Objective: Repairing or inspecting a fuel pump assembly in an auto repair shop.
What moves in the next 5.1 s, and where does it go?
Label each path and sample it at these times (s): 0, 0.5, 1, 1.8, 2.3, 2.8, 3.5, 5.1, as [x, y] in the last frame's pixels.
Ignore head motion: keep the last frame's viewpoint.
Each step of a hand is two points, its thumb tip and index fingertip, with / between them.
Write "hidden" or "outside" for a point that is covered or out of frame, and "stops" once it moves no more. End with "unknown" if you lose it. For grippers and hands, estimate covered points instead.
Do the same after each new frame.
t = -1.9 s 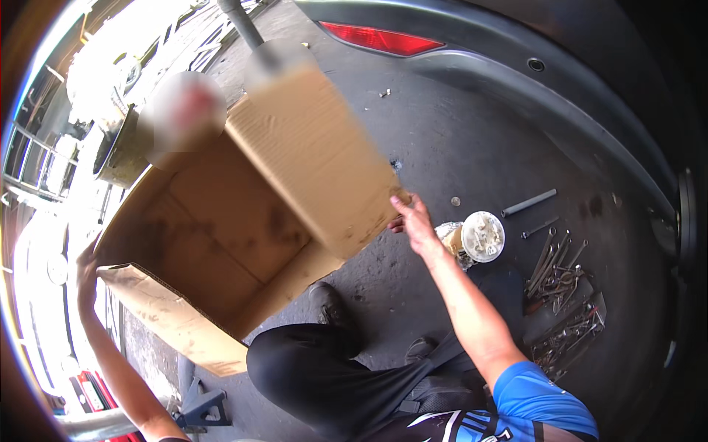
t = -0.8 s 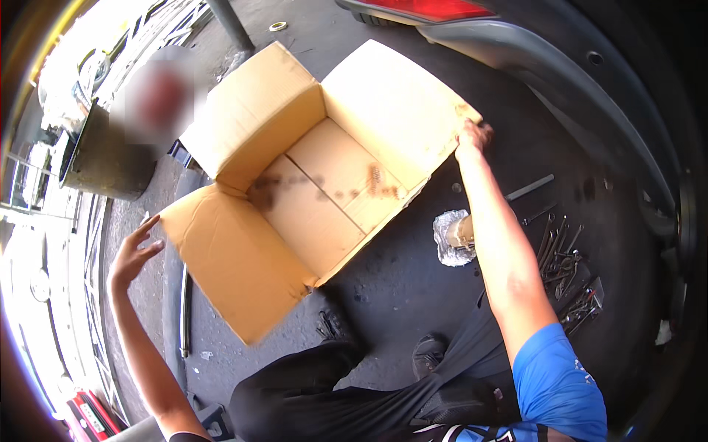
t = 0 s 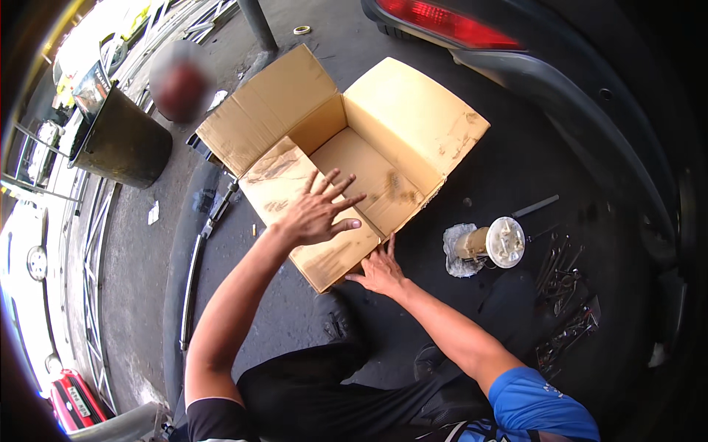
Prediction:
open cardboard box: [345, 168] [338, 197] [358, 188] [369, 195] [376, 198] [380, 196] [374, 181] [372, 185]
left hand: [361, 227]/[364, 193] [261, 261]/[239, 244] [294, 206]/[263, 171] [286, 181]/[270, 155] [295, 176]/[286, 177] [318, 203]/[306, 171] [366, 270]/[364, 261] [358, 271]/[359, 264]
right hand: [350, 273]/[354, 239] [366, 268]/[368, 255] [413, 244]/[410, 236] [414, 250]/[415, 239] [411, 250]/[414, 235] [412, 253]/[414, 241] [406, 244]/[410, 227] [412, 216]/[428, 192]

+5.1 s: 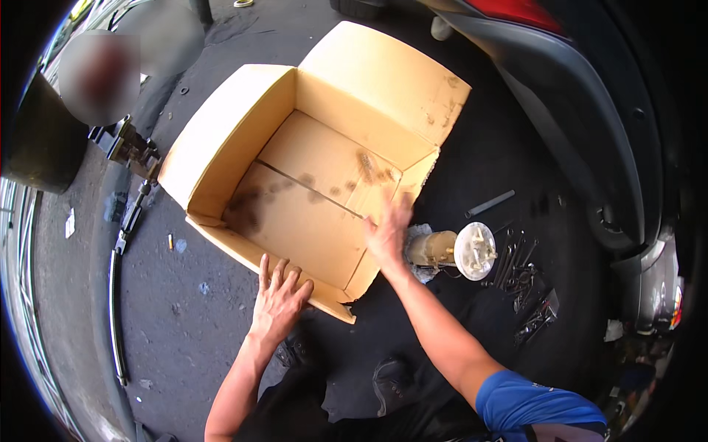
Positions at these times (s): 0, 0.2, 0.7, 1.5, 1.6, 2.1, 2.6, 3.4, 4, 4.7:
open cardboard box: [315, 182] [321, 182] [319, 179] [344, 168] [340, 163] [346, 149] [342, 148] [334, 155] [327, 168] [323, 158]
left hand: [303, 293]/[304, 285] [314, 300]/[303, 281] [220, 213]/[204, 201] [232, 212]/[219, 208] [218, 221]/[206, 212] [234, 194]/[228, 193] [241, 175]/[237, 182] [236, 194]/[237, 197] [218, 212]/[212, 211] [217, 184]/[209, 191]
right hand: [363, 218]/[384, 190] [394, 179]/[421, 155] [394, 190]/[413, 165] [225, 155]/[233, 163] [229, 141]/[236, 148] [234, 117]/[245, 131] [223, 150]/[239, 154] [244, 165]/[242, 164] [238, 117]/[237, 116] [256, 207]/[259, 193]

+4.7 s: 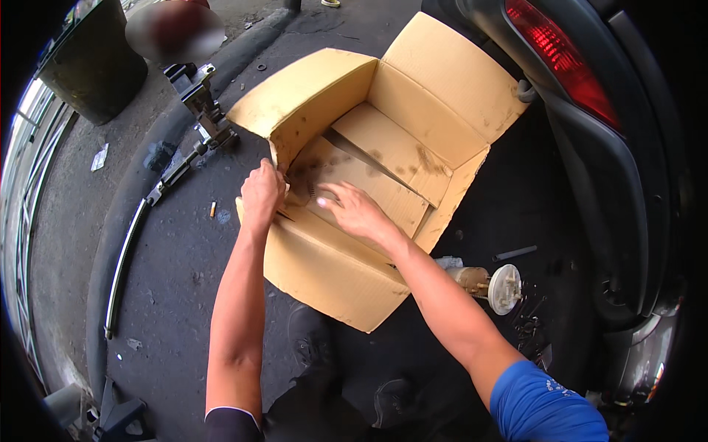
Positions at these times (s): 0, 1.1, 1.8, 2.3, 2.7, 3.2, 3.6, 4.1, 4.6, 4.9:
open cardboard box: [374, 171] [356, 165] [364, 169] [359, 174] stops
fuel pump assembly with white top: [491, 286] [491, 286] [491, 286] [491, 284] [492, 280] [460, 179] [354, 141] [366, 146] [368, 152] [368, 152]
left hand: [281, 165]/[270, 169] [285, 182]/[251, 139] [287, 182]/[246, 158] [239, 214]/[202, 196] [254, 228]/[217, 206] [242, 238]/[207, 220] [226, 259]/[192, 245] [232, 281]/[200, 266] [186, 272]/[175, 256] [334, 205]/[305, 164]
right hand: [323, 199]/[325, 186] [390, 244]/[389, 248] [391, 247]/[384, 251] [491, 301]/[527, 263] [497, 303]/[525, 253] [478, 199]/[498, 116] [354, 155]/[367, 90] [373, 153]/[399, 98] [492, 341]/[495, 339] [491, 376]/[502, 376]

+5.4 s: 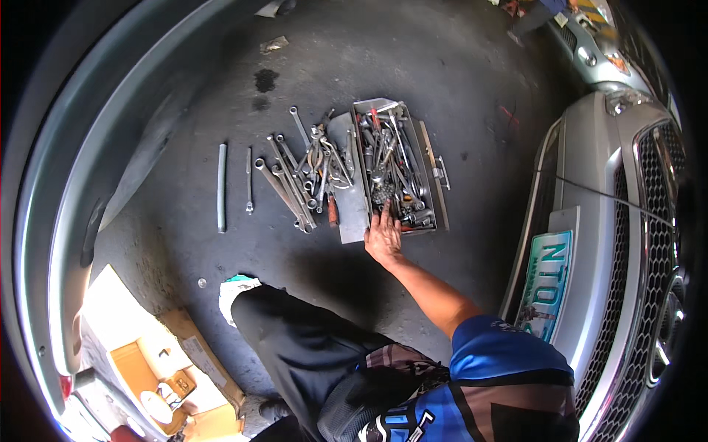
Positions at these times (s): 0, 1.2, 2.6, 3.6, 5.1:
small orange-handled brush: hidden [300, 242] hidden [217, 381] [215, 383]
thin dark-handled screwdriver: hidden hidden [339, 264] [282, 211] [262, 298]
left hand: outside/[137, 430] [265, 302]/[238, 261] outside [217, 385]/[208, 385] [345, 439]/[336, 427]
right hand: [368, 229]/[377, 211] [305, 276]/[304, 259] [355, 267]/[349, 258] [290, 217]/[293, 215] [269, 310]/[278, 315]

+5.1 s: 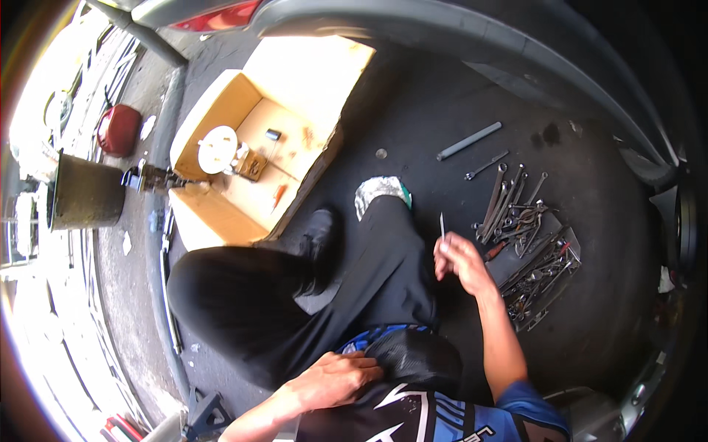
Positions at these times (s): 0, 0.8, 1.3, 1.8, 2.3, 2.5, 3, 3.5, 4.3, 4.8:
open cardboard box: [263, 149] [263, 149] [263, 149] [263, 149] [263, 149] [263, 149] [263, 149] [263, 149] [257, 161] [248, 170]
round green and white rag: [382, 192] [405, 164] [388, 177] [397, 161] [322, 209] [280, 232] [230, 321] [216, 299] stops
thin dark-handled screwdriver: [444, 235] hidden hidden hidden hidden hidden [299, 198] [268, 202] hidden hidden
left hand: [369, 383]/[381, 369] [345, 216]/[326, 193] [378, 158]/[374, 159] [331, 200]/[325, 203] [223, 162]/[216, 164] [249, 223]/[248, 196] [221, 313]/[224, 320] [198, 283]/[195, 283] [181, 197]/[179, 193] [189, 213]/[186, 207]
right hand: [436, 246]/[431, 256] [419, 166]/[405, 158] [413, 167]/[398, 163] [408, 159]/[405, 148] [326, 204]/[324, 203] [289, 227]/[286, 222] [297, 205]/[298, 208] [272, 204]/[274, 202] [237, 264]/[235, 234] [244, 246]/[243, 229]

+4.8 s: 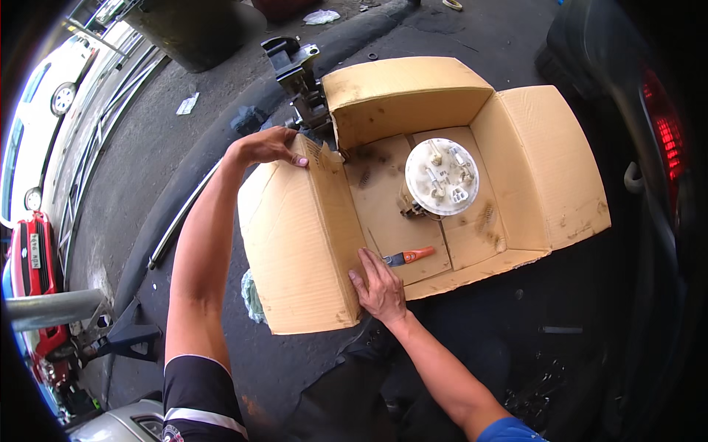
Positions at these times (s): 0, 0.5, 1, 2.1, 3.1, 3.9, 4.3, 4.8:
open cardboard box: [420, 193] [413, 196] [417, 202] [420, 192] [424, 197] [447, 187] [443, 191] [439, 189]
left hand: [309, 168]/[301, 149] [311, 156]/[297, 139] [307, 160]/[300, 139] [303, 260]/[300, 246] [312, 235]/[304, 221] [300, 244]/[328, 237] [372, 277]/[368, 272] [344, 307]/[337, 303]
right hand: [349, 276]/[361, 252] [350, 259]/[357, 239] [306, 121]/[301, 129] [290, 122]/[299, 143] [307, 170]/[309, 167] [334, 198]/[348, 187] [340, 197]/[345, 184] [324, 203]/[329, 195]

